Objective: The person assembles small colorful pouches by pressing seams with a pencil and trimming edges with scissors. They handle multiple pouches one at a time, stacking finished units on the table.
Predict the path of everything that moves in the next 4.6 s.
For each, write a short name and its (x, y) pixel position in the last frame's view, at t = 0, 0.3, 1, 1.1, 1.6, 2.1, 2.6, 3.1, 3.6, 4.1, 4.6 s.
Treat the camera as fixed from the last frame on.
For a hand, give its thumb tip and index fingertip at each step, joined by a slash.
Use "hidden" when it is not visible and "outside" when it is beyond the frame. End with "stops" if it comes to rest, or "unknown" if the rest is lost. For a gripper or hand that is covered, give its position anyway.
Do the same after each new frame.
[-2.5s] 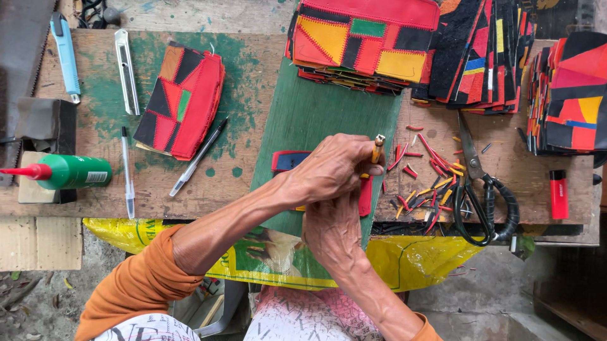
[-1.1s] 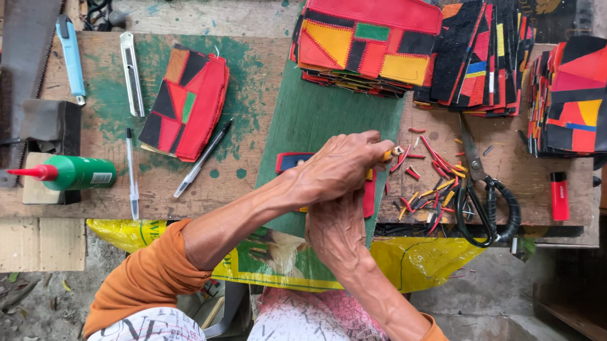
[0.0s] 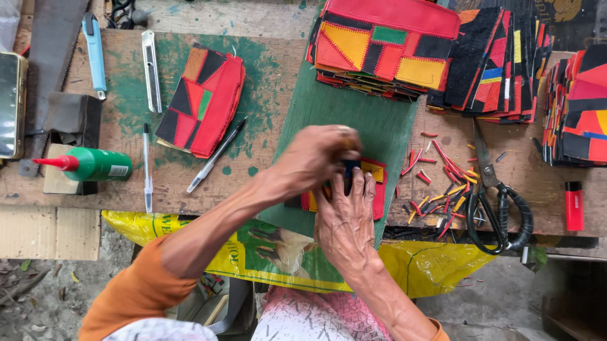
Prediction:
yellow wooden pencil: (347, 147) (287, 155) (287, 155) (288, 154) (286, 147) (298, 154) (366, 146) (381, 166) (269, 133) (271, 148) (320, 146)
blue and yellow template strip: (341, 168) (336, 165) (334, 165) (334, 165) (334, 165) (333, 171) (339, 168) (332, 166) (399, 160) stops
left hand: (344, 162)/(351, 152) (294, 159)/(293, 151) (291, 162)/(292, 155) (292, 161)/(291, 155) (295, 156)/(297, 150) (302, 162)/(304, 156) (367, 164)/(366, 158) (364, 177)/(376, 168) (289, 140)/(291, 136) (285, 155)/(288, 153) (324, 158)/(325, 153)
right hand: (325, 206)/(320, 175) (326, 203)/(314, 162) (325, 203)/(313, 162) (325, 202)/(313, 162) (324, 202)/(315, 163) (323, 205)/(313, 161) (318, 204)/(321, 172) (320, 201)/(321, 172) (387, 179)/(392, 151) (381, 181)/(392, 155) (376, 185)/(393, 153)

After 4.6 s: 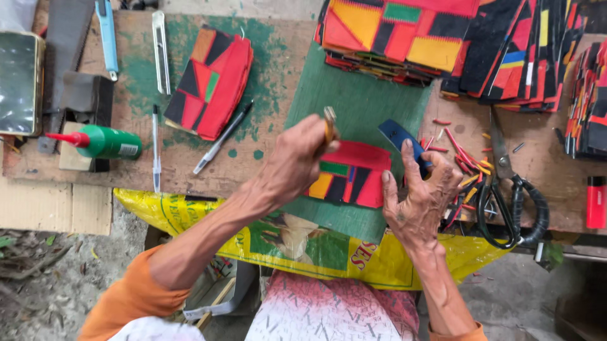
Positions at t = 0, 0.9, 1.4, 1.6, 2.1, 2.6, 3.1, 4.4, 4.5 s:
yellow wooden pencil: (328, 133) (399, 172) (365, 94) stops
blue and yellow template strip: (410, 150) (415, 152) (412, 164) stops
black-handled scissors: (505, 174) (505, 174) (505, 174) (505, 186) (410, 252) (377, 260) (383, 251) (499, 197) (497, 194)
red patchwork pouch with yellow and green patches and blue stripe: (341, 174) (341, 174) (343, 173) (340, 190) (318, 159) (327, 179) (337, 182) (340, 33) (340, 33)
left hand: (332, 146)/(333, 141) (383, 177)/(391, 167) (338, 170)/(346, 136) (324, 168)/(333, 149) (342, 188)/(341, 165) (360, 205)/(364, 193) (364, 205)/(369, 196) (219, 78)/(191, 44) (217, 89)/(187, 58)
right hand: (385, 176)/(406, 143) (387, 176)/(408, 144) (511, 232)/(534, 206) (504, 237)/(520, 212) (387, 275)/(389, 278) (356, 268)/(355, 264) (364, 261)/(361, 269) (483, 222)/(518, 217) (481, 222)/(514, 215)

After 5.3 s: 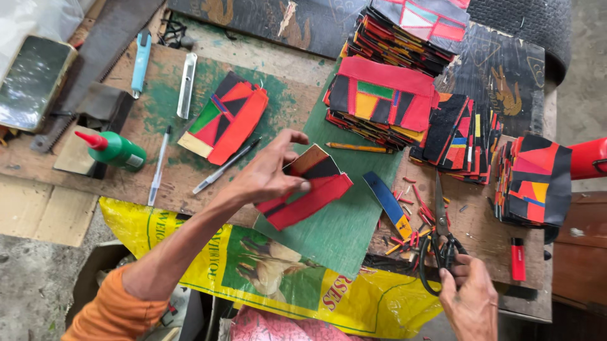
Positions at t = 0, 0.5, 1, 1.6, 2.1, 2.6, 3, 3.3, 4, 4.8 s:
black-handled scissors: (442, 232) (430, 278) (357, 273) (356, 277) (364, 273) (358, 283) (357, 284) (358, 282) (405, 285) (446, 227)
red patchwork pouch with brown corner and small green patch: (303, 188) (303, 200) (306, 215) (305, 218) (321, 192) (309, 189) (319, 191) (324, 193) (304, 190) (315, 200)
left hand: (309, 184)/(310, 151) (330, 203)/(339, 184) (334, 219)/(345, 202) (335, 223)/(343, 207) (311, 193)/(305, 183) (314, 207)/(318, 191) (324, 210)/(328, 192) (327, 212)/(330, 192) (311, 203)/(316, 191) (295, 192)/(286, 170)
right hand: (444, 270)/(461, 257) (400, 325)/(398, 302) (341, 293)/(341, 295) (340, 290)/(339, 303) (348, 288)/(353, 310) (341, 306)/(340, 304) (338, 298)/(339, 304) (338, 295)/(340, 303) (385, 284)/(403, 300) (398, 227)/(410, 209)

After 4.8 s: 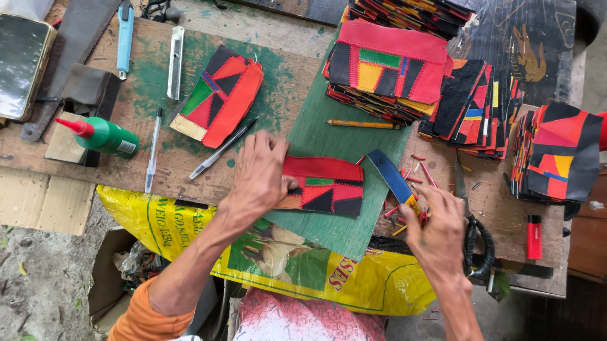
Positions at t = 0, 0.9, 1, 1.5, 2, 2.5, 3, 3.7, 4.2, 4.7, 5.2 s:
yellow wooden pencil: (363, 124) (345, 126) (321, 119) (327, 172) (323, 146) (328, 155) (329, 157) (329, 155) (328, 153) (332, 160) (332, 158)
blue and yellow template strip: (396, 183) (357, 193) (354, 186) (338, 184) (337, 169) (336, 176) stops
red patchwork pouch with brown corner and small green patch: (315, 186) (336, 194) (336, 194) (336, 194) (326, 191) (326, 197) stops
left hand: (295, 176)/(284, 152) (312, 131)/(325, 121) (289, 137)/(302, 124) (311, 178)/(320, 168) (315, 160)/(318, 156) (318, 169)/(321, 160) (318, 168)/(318, 163) (311, 171)/(317, 162) (310, 172)/(317, 162) (311, 169)/(315, 163) (311, 167)/(316, 162)
right hand: (407, 210)/(420, 190) (367, 209)/(369, 192) (364, 205)/(366, 189) (346, 200)/(349, 188) (340, 228)/(341, 213) (328, 227)/(334, 203) (328, 228)/(334, 203) (327, 226)/(338, 194) stops

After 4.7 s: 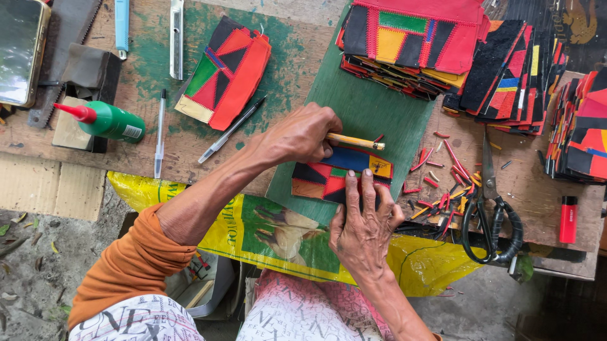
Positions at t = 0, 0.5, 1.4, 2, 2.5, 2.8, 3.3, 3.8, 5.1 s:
yellow wooden pencil: (346, 140) (344, 138) (345, 142) (349, 92) (405, 141) (415, 152) (422, 157) (417, 144) (358, 117)
left hand: (323, 148)/(328, 141) (324, 146)/(329, 139) (323, 148)/(328, 141) (338, 109)/(340, 113) (402, 160)/(403, 153) (406, 169)/(402, 163) (397, 169)/(411, 164) (409, 166)/(409, 159) (349, 136)/(360, 132)
right hand: (343, 210)/(354, 174) (343, 210)/(352, 175) (339, 200)/(353, 166) (327, 197)/(334, 160) (327, 196)/(336, 172) (328, 200)/(338, 178) (329, 201)/(340, 178) (329, 201)/(339, 177) (329, 197)/(338, 165)

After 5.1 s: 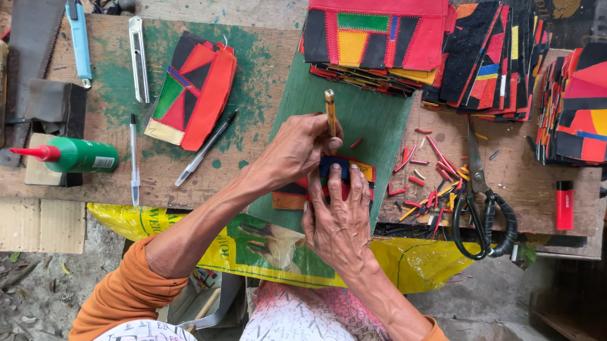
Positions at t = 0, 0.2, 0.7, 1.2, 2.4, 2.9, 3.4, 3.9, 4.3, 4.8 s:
yellow wooden pencil: (332, 118) (371, 135) (365, 135) (255, 131) (267, 149) (277, 152) (263, 143) (280, 141) (282, 151) (363, 141)
left hand: (325, 140)/(335, 134) (356, 152)/(361, 145) (346, 152)/(355, 146) (269, 140)/(276, 137) (270, 157)/(272, 149) (281, 160)/(276, 156) (275, 155)/(277, 151) (291, 157)/(286, 152) (287, 160)/(287, 155) (363, 161)/(362, 154)
right hand: (310, 205)/(315, 171) (308, 205)/(314, 180) (307, 204)/(312, 177) (310, 206)/(306, 166) (309, 206)/(304, 166) (309, 205)/(304, 166) (310, 206)/(304, 165) (309, 206)/(306, 166) (309, 207)/(306, 165) (307, 207)/(316, 174)

